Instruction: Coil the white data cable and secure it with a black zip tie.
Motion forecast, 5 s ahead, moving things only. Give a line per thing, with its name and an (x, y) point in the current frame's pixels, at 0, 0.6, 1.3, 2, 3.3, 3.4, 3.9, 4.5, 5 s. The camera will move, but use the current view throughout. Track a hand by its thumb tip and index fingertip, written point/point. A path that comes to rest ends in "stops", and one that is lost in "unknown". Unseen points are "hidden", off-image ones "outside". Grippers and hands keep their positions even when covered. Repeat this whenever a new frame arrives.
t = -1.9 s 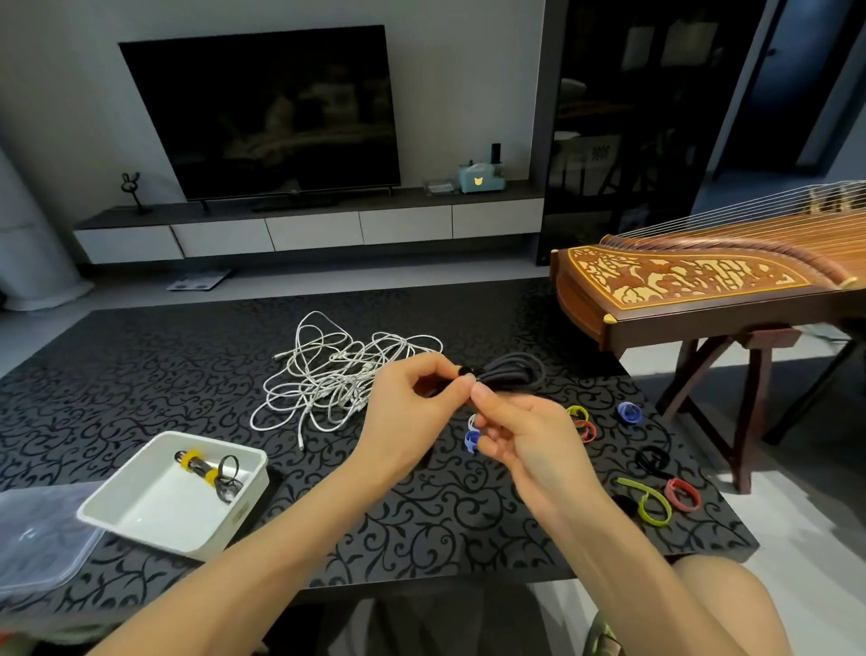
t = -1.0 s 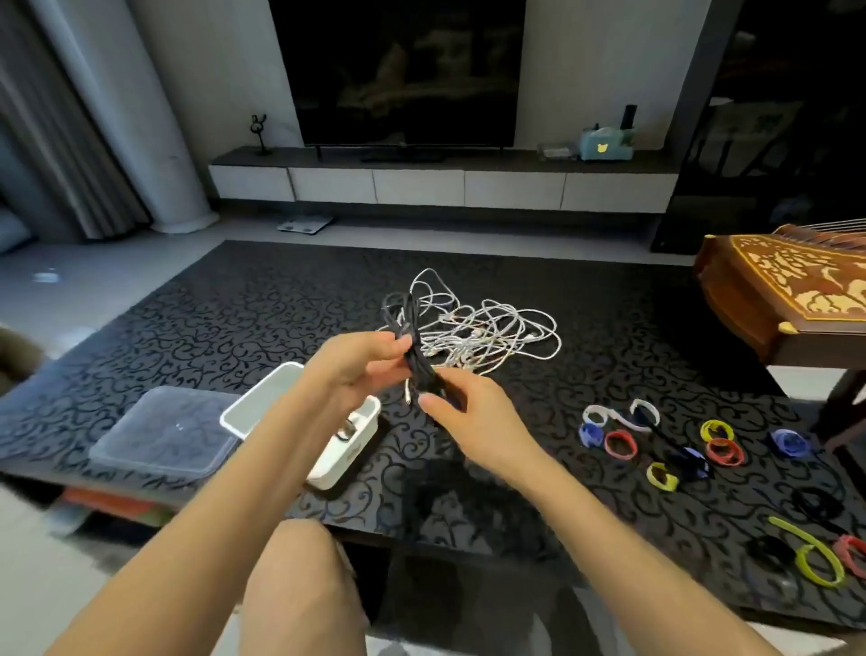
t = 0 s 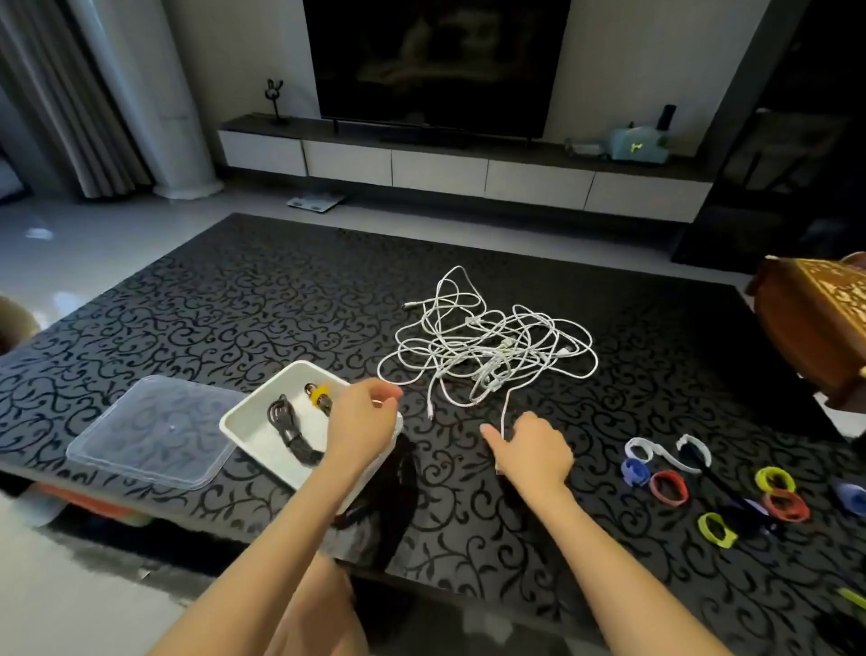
white data cable: (509, 399) (545, 428) (613, 82) outside (533, 214) (589, 290) (643, 317) (598, 249) (559, 279)
left hand: (387, 398)/(403, 393) (539, 368)/(548, 378) outside outside/(444, 25) (574, 218)/(496, 244) (630, 272)/(552, 311) (642, 301)/(671, 347) (629, 210)/(674, 236) (560, 271)/(549, 308)
right hand: (486, 421)/(518, 432) (531, 482)/(549, 497) (619, 262)/(623, 298) (637, 212)/(598, 216) (639, 387)/(639, 415) (671, 325)/(665, 348) (686, 226)/(653, 245) (635, 303)/(574, 315) (633, 453)/(609, 451)

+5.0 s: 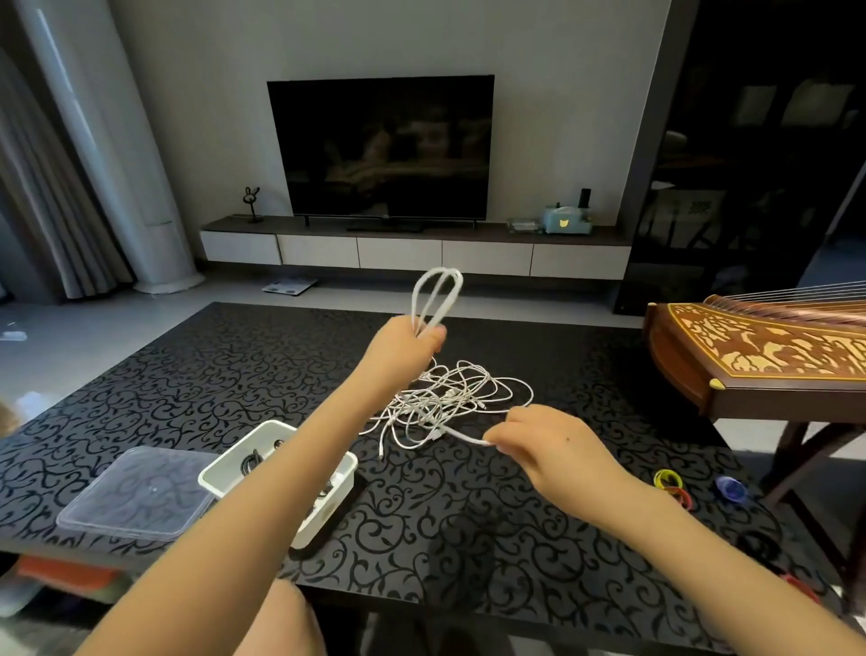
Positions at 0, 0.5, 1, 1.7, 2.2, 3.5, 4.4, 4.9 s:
white data cable: (422, 329) (488, 400) (503, 458) (492, 586) (529, 500) (563, 456) (581, 503) (573, 511)
black cable tie: (622, 486) (622, 486) (622, 486) (622, 486) (628, 480) (598, 458) (603, 489) (597, 494)
left hand: (441, 325)/(436, 350) (523, 419)/(497, 433) (463, 438)/(488, 434) (570, 550)/(561, 595) (564, 476)/(553, 497) (566, 427)/(581, 462) (595, 475)/(592, 505) (589, 484)/(579, 522)
right hand: (500, 445)/(484, 445) (511, 394)/(501, 347) (550, 528)/(515, 481) (555, 560)/(559, 563) (617, 476)/(645, 485) (586, 469)/(579, 484) (607, 456)/(581, 445) (602, 459)/(580, 438)

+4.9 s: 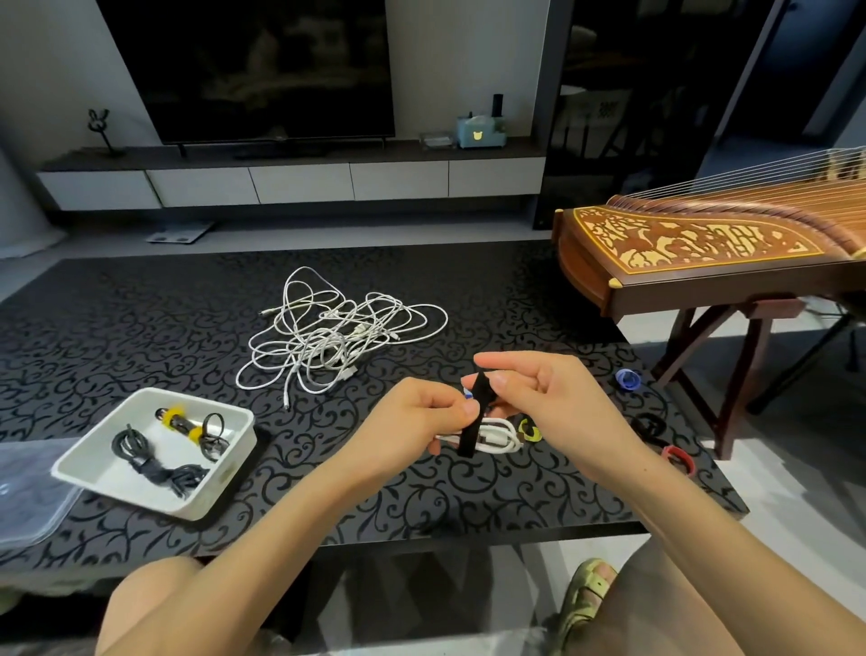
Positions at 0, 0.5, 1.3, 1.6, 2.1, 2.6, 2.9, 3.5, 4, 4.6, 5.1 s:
white data cable: (464, 434) (458, 434) (467, 439) (472, 441) (509, 441) (507, 443) (519, 444) (508, 404) (465, 426) (447, 450) (444, 447)
black cable tie: (475, 415) (467, 416) (476, 428) (491, 421) (521, 416) (518, 422) (525, 445) (505, 405) (465, 475) (498, 443) (481, 407)
left hand: (480, 404)/(469, 444) (478, 400)/(460, 437) (484, 405)/(464, 438) (483, 406)/(452, 445) (508, 427)/(496, 451) (517, 406)/(507, 407) (518, 408)/(531, 441) (501, 402)/(493, 413) (469, 414)/(465, 421) (465, 445)/(459, 456) (473, 421)/(455, 439)
right hand: (494, 375)/(471, 356) (475, 375)/(462, 368) (475, 395)/(466, 405) (502, 375)/(509, 403) (489, 335)/(506, 359) (495, 335)/(509, 358) (492, 347)/(506, 365) (514, 398)/(502, 405) (451, 530)/(474, 547) unknown

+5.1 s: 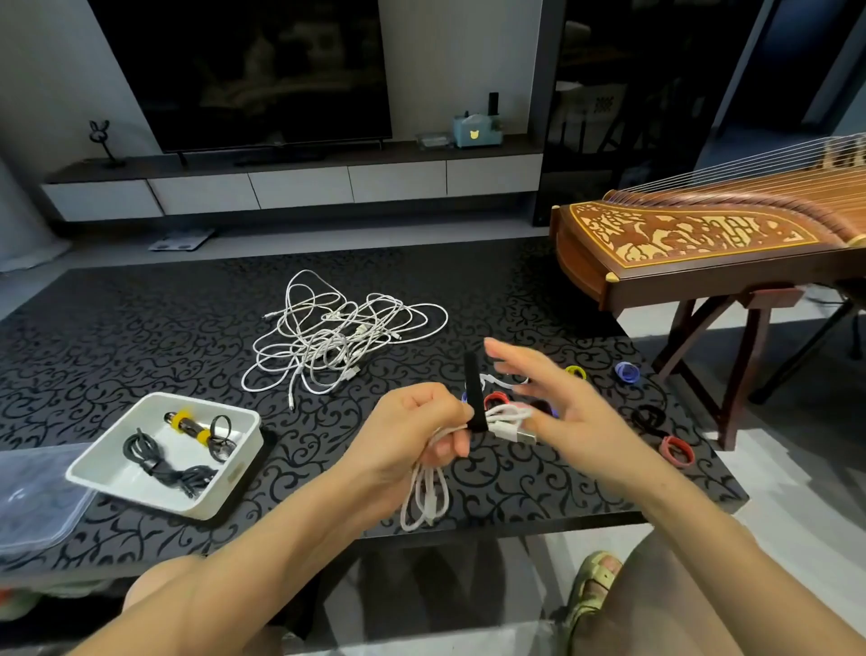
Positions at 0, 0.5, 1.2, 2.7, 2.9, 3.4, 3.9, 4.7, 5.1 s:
white data cable: (444, 440) (437, 425) (431, 424) (500, 406) (494, 424) (477, 407) (487, 424) (433, 432) (433, 422)
black cable tie: (475, 399) (468, 400) hidden (516, 437) (501, 453) (469, 439) (450, 451) (414, 474) (410, 474)
black cable tie: (618, 465) (618, 465) (618, 465) (618, 465) (618, 465) (616, 463) (531, 424) (476, 381) (436, 415)
left hand: (471, 414)/(453, 431) (450, 398)/(424, 385) (461, 440)/(463, 454) (464, 400)/(443, 400) (498, 393)/(498, 417) (477, 370)/(490, 391) (522, 419)/(528, 426) (437, 396)/(465, 428) (434, 394)/(448, 435)
right hand: (502, 410)/(478, 350) (469, 408)/(456, 438) (500, 395)/(499, 414) (511, 440)/(516, 424) (502, 453)/(515, 439) (598, 457)/(617, 457) (525, 415)/(520, 420) (484, 389)/(469, 390) (444, 422)/(432, 393)

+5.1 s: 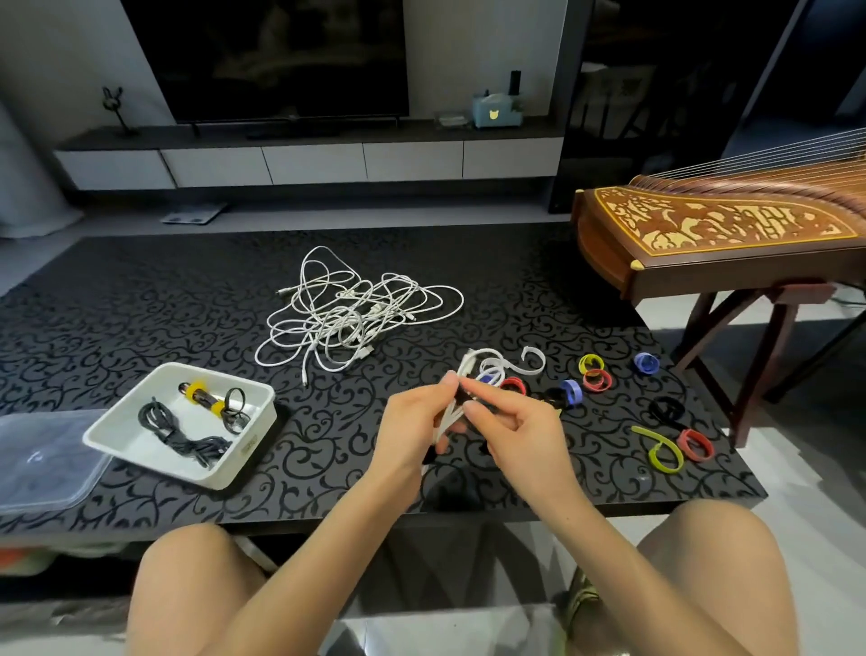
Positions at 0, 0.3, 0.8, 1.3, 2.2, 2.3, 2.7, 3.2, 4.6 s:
white data cable: (453, 403) (453, 395) (481, 449) (488, 461) (500, 461) (503, 458) (512, 437) (515, 412) (505, 417)
black cable tie: (463, 395) (476, 408) (494, 430) (505, 432) (513, 442) (515, 440) (537, 391) (526, 364) (534, 419)
left hand: (455, 375)/(469, 417) (454, 364)/(456, 387) (495, 418)/(487, 447) (512, 426)/(503, 439) (514, 418)/(498, 448) (507, 424)/(493, 454) (509, 424)/(501, 446) (517, 399)/(506, 412) (505, 413)/(492, 425)
right hand: (465, 404)/(454, 374) (493, 428)/(505, 384) (508, 399)/(495, 405) (514, 396)/(514, 410) (507, 405)/(506, 383) (522, 390)/(526, 366) (536, 312)/(557, 304) (533, 298)/(538, 285) (505, 422)/(501, 413)

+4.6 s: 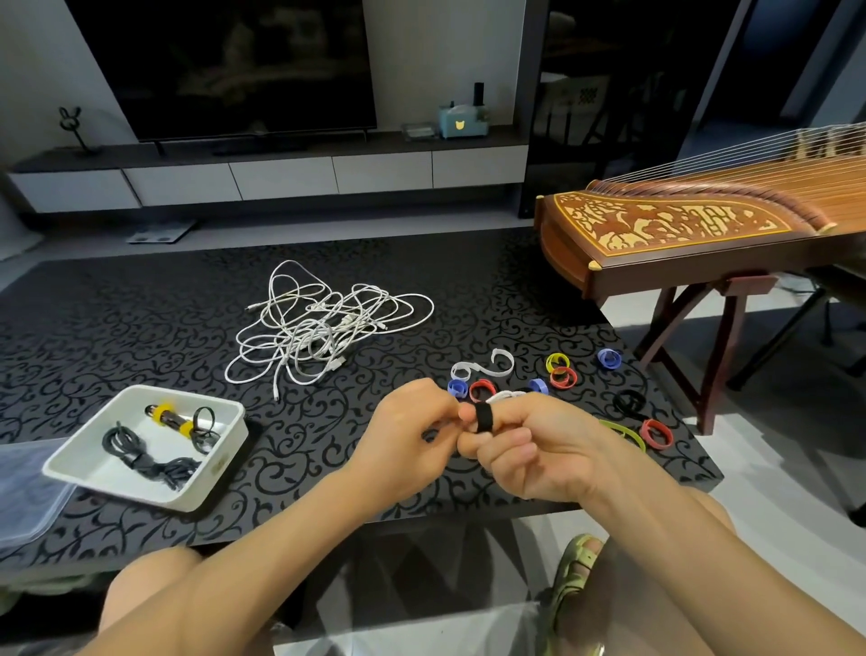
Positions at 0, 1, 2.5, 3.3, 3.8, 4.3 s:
white data cable: (463, 417) (440, 411) (444, 393) (440, 375) (141, 437) (161, 459)
black cable tie: hidden (412, 448) (424, 435) (245, 460) (164, 472) (174, 472)
black cable tie: (483, 417) (458, 395) (462, 366) (238, 398) (133, 413) (138, 418)
left hand: (463, 413)/(453, 425) (444, 391)/(450, 404) (461, 369)/(482, 376) (431, 398)/(443, 361) (171, 426)/(150, 433) (171, 403)/(167, 432)
right hand: (463, 422)/(457, 413) (458, 409)/(459, 429) (470, 371)/(449, 376) (445, 349)/(427, 377) (247, 396)/(248, 420) (375, 418)/(366, 432)

